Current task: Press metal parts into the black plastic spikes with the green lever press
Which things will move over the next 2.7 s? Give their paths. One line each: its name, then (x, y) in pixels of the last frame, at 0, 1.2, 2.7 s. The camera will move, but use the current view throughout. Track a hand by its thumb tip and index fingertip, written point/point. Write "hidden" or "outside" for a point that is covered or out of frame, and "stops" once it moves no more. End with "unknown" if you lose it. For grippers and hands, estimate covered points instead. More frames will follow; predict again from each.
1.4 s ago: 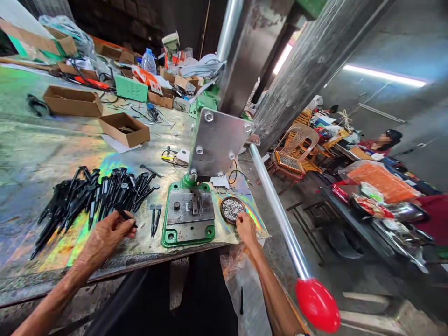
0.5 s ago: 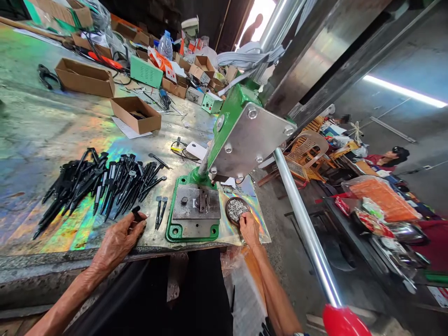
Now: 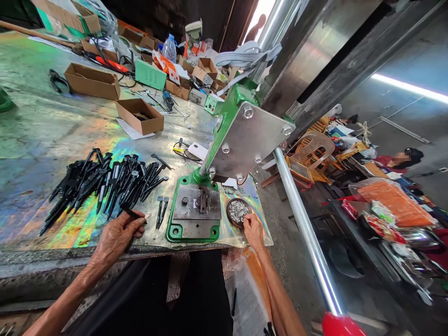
black plastic spike: (131, 213) (169, 228) (196, 188)
small metal part: (245, 217) (183, 240) hidden
left hand: (148, 218)/(144, 217) (175, 230)/(180, 231) (199, 197)/(199, 198)
right hand: (243, 214)/(245, 219) (186, 240)/(187, 247) (310, 238)/(284, 227)

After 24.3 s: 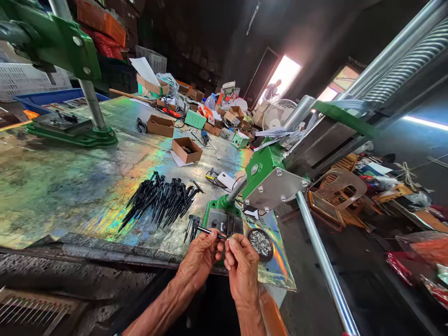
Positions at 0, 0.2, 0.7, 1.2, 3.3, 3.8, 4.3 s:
black plastic spike: (211, 233) (212, 234) (212, 234) (212, 235) hidden (232, 215) (234, 216)
steel press lever with red knob: (323, 259) (323, 259) (323, 259) (323, 259) (323, 259) (308, 245) (301, 237)

